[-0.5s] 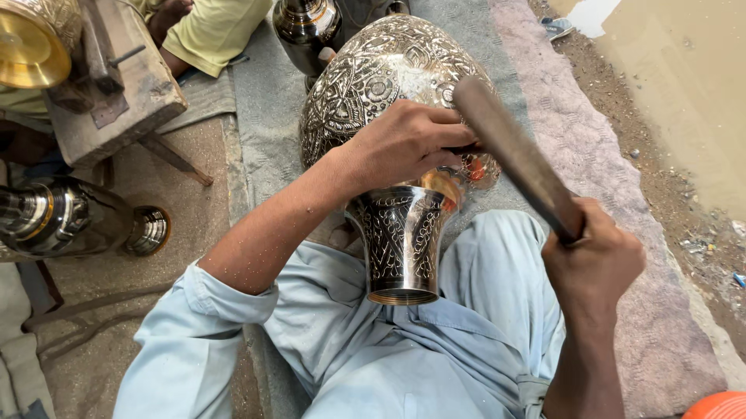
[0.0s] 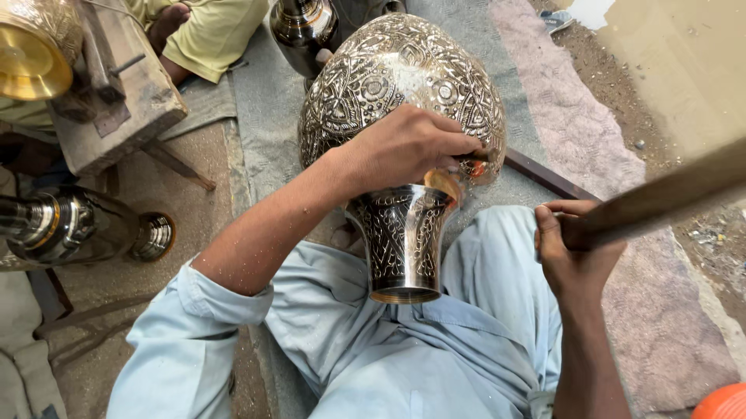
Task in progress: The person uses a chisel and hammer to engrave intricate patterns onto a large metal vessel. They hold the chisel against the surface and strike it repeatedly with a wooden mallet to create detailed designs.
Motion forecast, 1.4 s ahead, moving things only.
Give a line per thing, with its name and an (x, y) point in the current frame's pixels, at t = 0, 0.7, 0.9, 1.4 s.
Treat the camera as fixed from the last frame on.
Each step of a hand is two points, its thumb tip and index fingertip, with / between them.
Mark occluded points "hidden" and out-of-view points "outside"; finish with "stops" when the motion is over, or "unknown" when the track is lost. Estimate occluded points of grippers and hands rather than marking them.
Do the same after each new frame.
wooden mallet stick: (664, 200) (531, 159) (567, 194) (497, 106)
small metal chisel: (473, 154) (467, 162) (338, 61) (336, 103)
left hand: (459, 169)/(479, 144) (456, 155)/(470, 142) (364, 78)/(360, 69) (355, 107)/(344, 87)
right hand: (550, 210)/(555, 209) (546, 213)/(551, 206) (546, 209)/(548, 210) (530, 161)/(549, 157)

